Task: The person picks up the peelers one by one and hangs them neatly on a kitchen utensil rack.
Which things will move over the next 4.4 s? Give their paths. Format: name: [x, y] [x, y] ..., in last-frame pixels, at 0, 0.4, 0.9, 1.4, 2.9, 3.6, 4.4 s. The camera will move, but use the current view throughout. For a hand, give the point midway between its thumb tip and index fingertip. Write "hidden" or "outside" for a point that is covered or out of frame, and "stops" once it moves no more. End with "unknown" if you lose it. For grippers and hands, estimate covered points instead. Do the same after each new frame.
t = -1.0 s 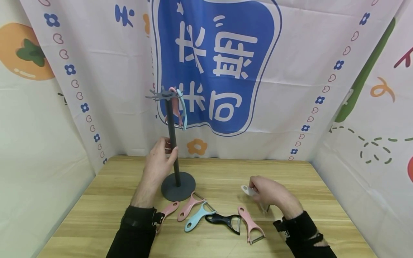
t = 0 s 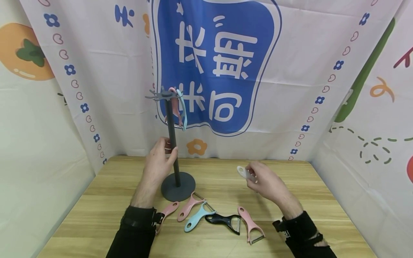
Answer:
white peeler: [248, 176] [246, 170] [242, 167] [235, 163] [213, 134] [206, 122] [194, 113]
right hand: [241, 176] [240, 171] [236, 166] [230, 162] [208, 134] [201, 122] [191, 113]

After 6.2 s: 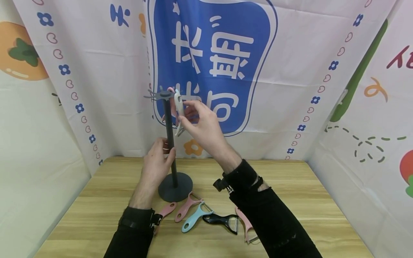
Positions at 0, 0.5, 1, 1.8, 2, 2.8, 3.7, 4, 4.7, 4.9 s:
right hand: [177, 112] [186, 117] [197, 128] [211, 144] [214, 147] [224, 164] [226, 191] [229, 201] [235, 213] [236, 213]

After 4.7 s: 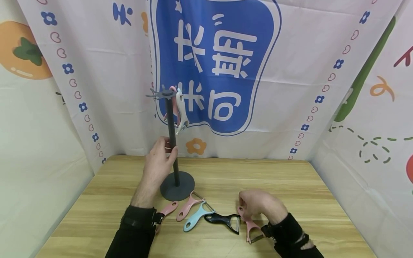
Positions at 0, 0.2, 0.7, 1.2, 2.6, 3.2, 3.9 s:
pink peeler: [250, 224] [252, 222] [251, 213] [250, 210] [236, 174] [233, 159] [223, 136]
dark gray utensil rack: [173, 145] [173, 145] [173, 145] [174, 145] [185, 146] stops
left hand: [168, 144] [168, 144] [169, 146] [173, 151] [183, 155] stops
right hand: [237, 213] [238, 213] [239, 209] [243, 209] [227, 172] [226, 157] [217, 135]

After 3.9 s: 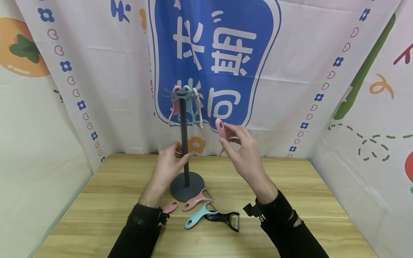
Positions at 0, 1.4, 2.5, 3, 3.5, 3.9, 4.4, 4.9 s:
pink peeler: [222, 134] [210, 107] [199, 108] [197, 109] [199, 111] stops
left hand: [182, 153] [182, 153] [182, 153] [182, 154] [182, 153] [182, 153] [183, 153] [169, 146]
right hand: [216, 133] [205, 107] [194, 109] [192, 112] [198, 116] [205, 123] [203, 133] [188, 146]

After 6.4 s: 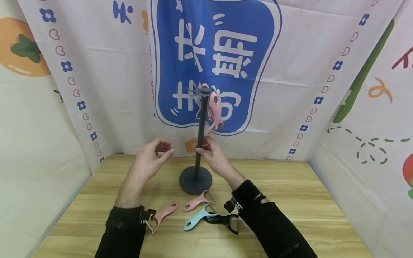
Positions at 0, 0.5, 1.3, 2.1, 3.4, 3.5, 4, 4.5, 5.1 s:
pink peeler: [216, 113] [230, 111] [262, 115] [265, 117] stops
pink peeler: [197, 201] [197, 201] [197, 201] [197, 201] [203, 196] [201, 190] [195, 189] stops
dark gray utensil rack: [200, 141] [214, 140] [242, 144] stops
left hand: [166, 148] [168, 148] [172, 151] [197, 172] [196, 197] [194, 191] [188, 186] [192, 188] [193, 192]
right hand: [191, 145] [205, 143] [232, 147] stops

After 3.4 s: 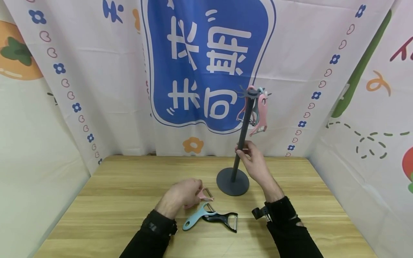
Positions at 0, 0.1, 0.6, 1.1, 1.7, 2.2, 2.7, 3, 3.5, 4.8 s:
pink peeler: [201, 196] [198, 190] [192, 189] [192, 192] [192, 192] [193, 192] [192, 191] [193, 192] hidden [195, 169]
dark gray utensil rack: [241, 143] [241, 143] [241, 143] [241, 143] [241, 143] [241, 143] [241, 143] [241, 143] [241, 143] [231, 146]
left hand: [194, 196] [192, 190] [186, 186] [190, 188] [191, 191] [186, 192] [185, 188] [189, 189] unknown
right hand: [232, 148] [232, 148] [232, 148] [232, 148] [232, 148] [232, 148] [232, 148] [232, 148] [231, 147] [222, 152]

